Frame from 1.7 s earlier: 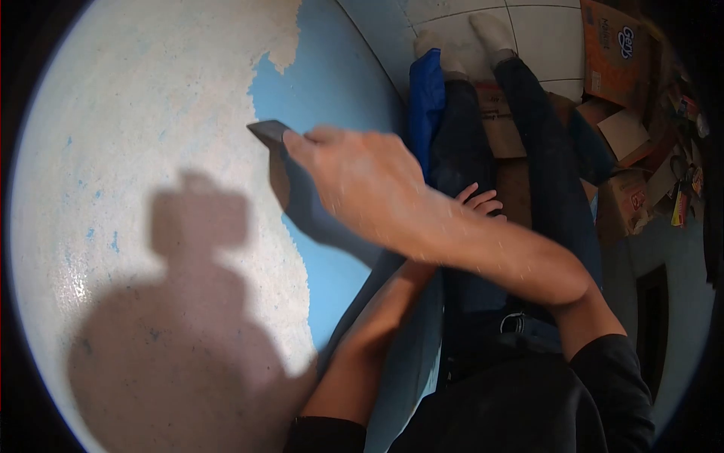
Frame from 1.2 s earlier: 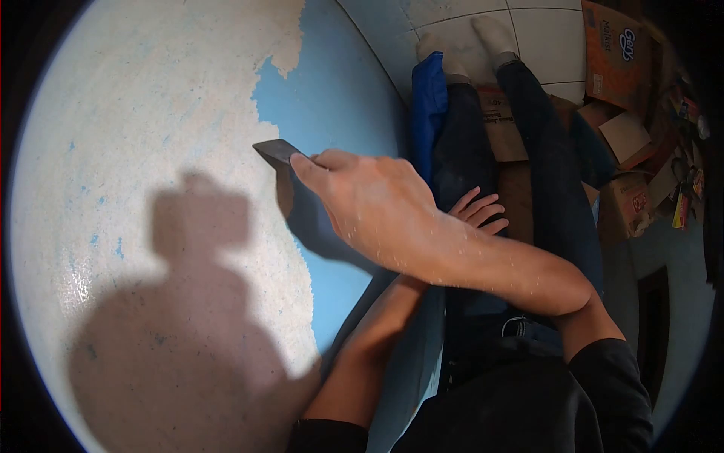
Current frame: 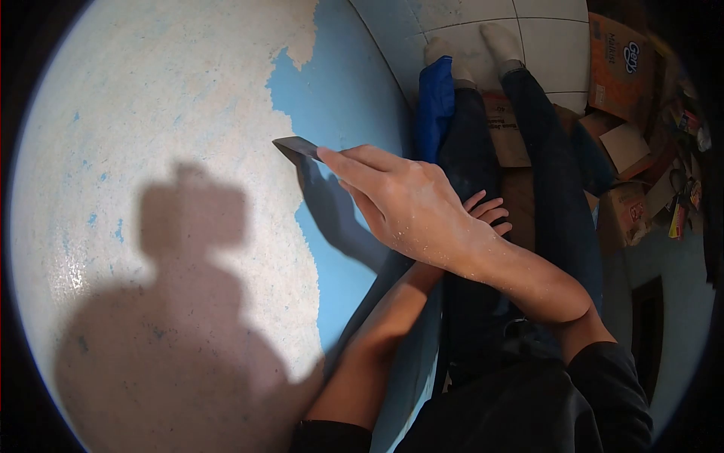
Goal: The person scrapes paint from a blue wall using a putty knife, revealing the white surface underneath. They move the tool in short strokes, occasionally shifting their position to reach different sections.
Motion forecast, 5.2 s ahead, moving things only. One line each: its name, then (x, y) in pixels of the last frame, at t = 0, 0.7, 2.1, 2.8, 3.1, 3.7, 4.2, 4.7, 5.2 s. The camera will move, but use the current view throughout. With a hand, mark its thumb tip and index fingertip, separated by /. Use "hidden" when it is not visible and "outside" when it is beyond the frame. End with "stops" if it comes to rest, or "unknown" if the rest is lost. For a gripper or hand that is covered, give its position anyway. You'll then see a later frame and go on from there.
metal putty knife: (303, 147) (303, 158) (308, 144) (306, 123) (303, 121) (303, 142) (299, 142) (295, 129) (295, 118)
right hand: (369, 201)/(334, 158) (352, 198)/(329, 148) (345, 176)/(330, 109) (339, 155)/(326, 86) (336, 148)/(322, 85) (351, 177)/(340, 158) (351, 184)/(339, 170) (343, 169)/(335, 157) (340, 155)/(334, 145)

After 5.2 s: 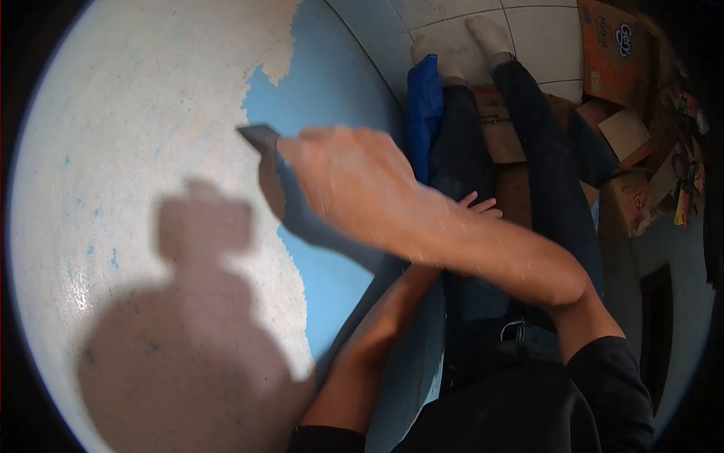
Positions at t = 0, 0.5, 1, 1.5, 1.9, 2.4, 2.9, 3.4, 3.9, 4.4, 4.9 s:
right hand: (313, 171)/(308, 161) (311, 170)/(308, 161) (309, 164)/(306, 155) (311, 172)/(300, 162) (315, 178)/(293, 155) (322, 170)/(290, 142) (320, 172)/(297, 150) (320, 178)/(303, 165) (316, 174)/(298, 160) (314, 173)/(285, 149) (310, 165)/(290, 148)

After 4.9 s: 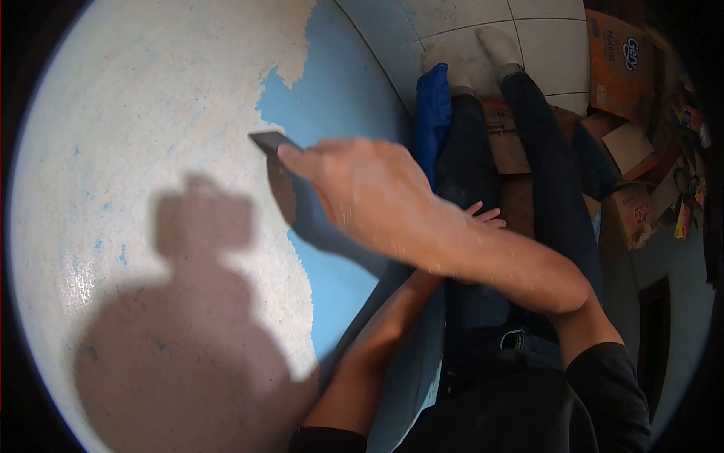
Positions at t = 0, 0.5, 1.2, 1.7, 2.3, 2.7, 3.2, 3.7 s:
metal putty knife: (275, 142) (277, 122) (271, 133) (270, 137) (274, 118) (275, 133) (274, 130) (270, 141)
right hand: (324, 170)/(304, 152) (321, 159)/(307, 146) (318, 172)/(296, 143) (317, 171)/(298, 147) (321, 168)/(297, 139) (325, 176)/(291, 140) (329, 167)/(294, 133) (321, 173)/(306, 148)

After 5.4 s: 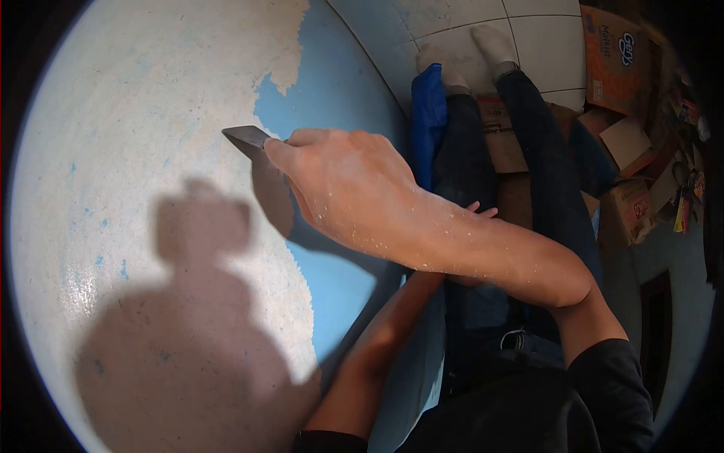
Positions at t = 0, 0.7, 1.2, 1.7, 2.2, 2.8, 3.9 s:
metal putty knife: (252, 137) (262, 129) (264, 132) (277, 150) (282, 146) (288, 130) (284, 135)
right hand: (303, 166)/(296, 155) (310, 166)/(293, 147) (312, 169)/(298, 147) (331, 198)/(303, 158) (334, 182)/(300, 150) (333, 180)/(303, 150) (337, 176)/(300, 151)

